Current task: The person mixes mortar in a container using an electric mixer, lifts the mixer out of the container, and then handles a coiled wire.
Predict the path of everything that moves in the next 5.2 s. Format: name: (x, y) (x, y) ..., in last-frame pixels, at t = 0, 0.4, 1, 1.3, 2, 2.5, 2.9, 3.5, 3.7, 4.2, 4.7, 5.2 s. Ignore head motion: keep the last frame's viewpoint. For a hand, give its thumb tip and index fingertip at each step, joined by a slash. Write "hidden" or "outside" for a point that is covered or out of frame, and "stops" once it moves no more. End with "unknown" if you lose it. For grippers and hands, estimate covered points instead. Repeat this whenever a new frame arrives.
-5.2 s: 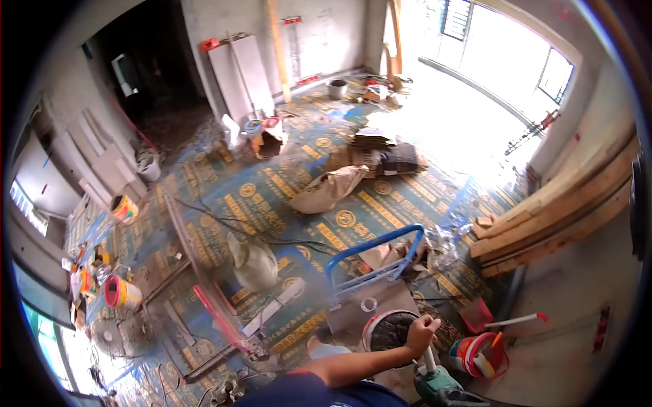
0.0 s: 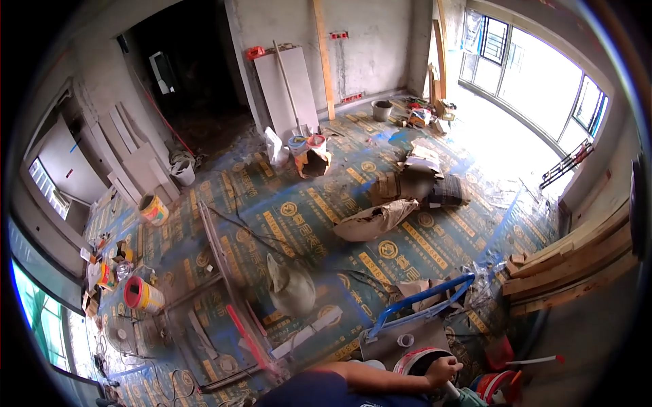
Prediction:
green electric mortar mixer: hidden outside outside outside outside outside (458, 404) (462, 398) (462, 405) outside outside outside

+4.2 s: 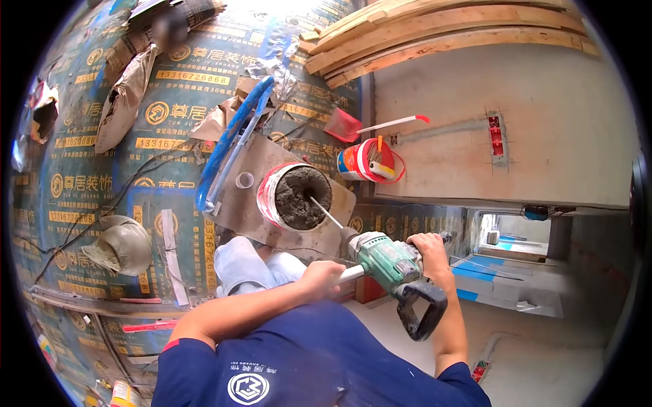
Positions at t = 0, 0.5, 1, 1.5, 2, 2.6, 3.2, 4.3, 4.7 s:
green electric mortar mixer: (389, 264) (384, 281) (378, 284) (378, 277) (388, 271) (387, 244) (384, 226) (402, 238) (404, 247)
left hand: (342, 268)/(345, 271) (337, 282)/(339, 279) (331, 284)/(335, 278) (332, 272)/(334, 276) (346, 268)/(346, 266) (364, 265)/(363, 270) (374, 263)/(377, 264) (375, 265)/(377, 267) (383, 270)/(384, 281)
right hand: (417, 253)/(411, 245) (410, 277)/(405, 271) (408, 281)/(402, 274) (407, 271)/(402, 265) (407, 268)/(407, 260) (408, 230)/(405, 224) (403, 196)/(400, 190) (420, 214)/(418, 213) (420, 218)/(417, 215)

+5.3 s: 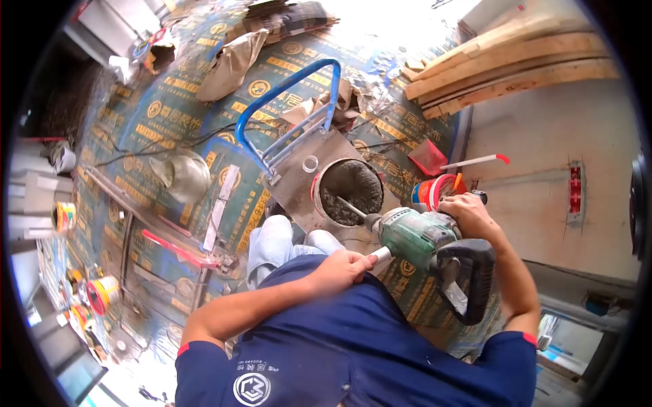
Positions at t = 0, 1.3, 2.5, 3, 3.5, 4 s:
green electric mortar mixer: (418, 238) (405, 206) (415, 247) (394, 248) (373, 254) (366, 251)
left hand: (376, 258)/(368, 278) (375, 248)/(365, 250) (361, 243)/(366, 255) (338, 218)/(339, 222) (321, 219)/(322, 225) (311, 216)/(313, 225)
right hand: (448, 223)/(445, 214) (440, 182)/(435, 174) (448, 240)/(448, 233) (430, 257)/(428, 246) (411, 266)/(410, 257) (404, 262)/(403, 251)

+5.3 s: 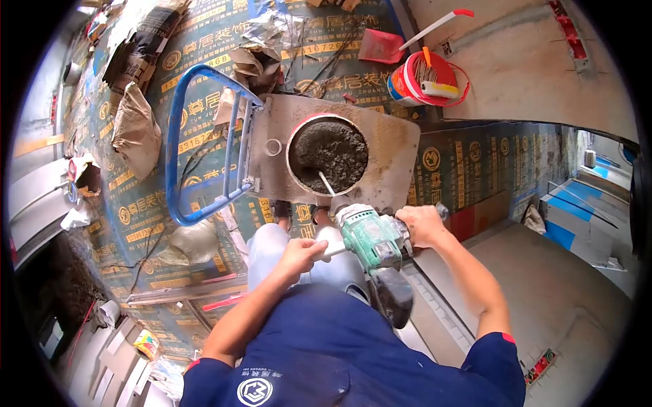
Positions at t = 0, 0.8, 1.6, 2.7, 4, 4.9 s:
green electric mortar mixer: (373, 239) (370, 231) (346, 247) (355, 205) (368, 206) (398, 219)
left hand: (326, 243)/(328, 252) (328, 242)/(328, 258) (275, 259)/(275, 257) (279, 125)/(283, 136) (355, 106)/(344, 114) (415, 115)/(405, 115)
right hand: (406, 232)/(402, 221) (408, 216)/(404, 209) (401, 236)/(395, 221) (374, 231)/(378, 222) (367, 249)/(370, 234) (387, 267)/(384, 256)

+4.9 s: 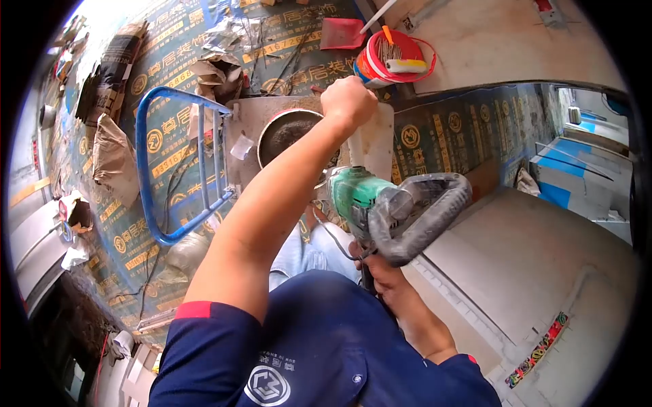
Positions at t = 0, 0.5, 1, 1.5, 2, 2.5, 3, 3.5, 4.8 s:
green electric mortar mixer: (367, 201) (359, 219) (358, 227) (346, 231) (355, 243) (357, 258) (351, 250) (368, 222) (421, 185)
left hand: (368, 92)/(359, 94) (361, 84)/(352, 90) (345, 77)/(336, 86) (292, 76)/(297, 88) (290, 74)/(290, 89) (256, 125)/(257, 146) (222, 165)/(222, 188) (210, 143)/(206, 173) (291, 100)/(279, 131)
right hand: (362, 253)/(359, 242) (349, 273)/(352, 262) (365, 276)/(361, 262) (357, 281)/(359, 262) (363, 295)/(364, 270) (378, 299)/(376, 271) (383, 274)/(382, 246) (420, 219)/(416, 194) (467, 187)/(453, 178)

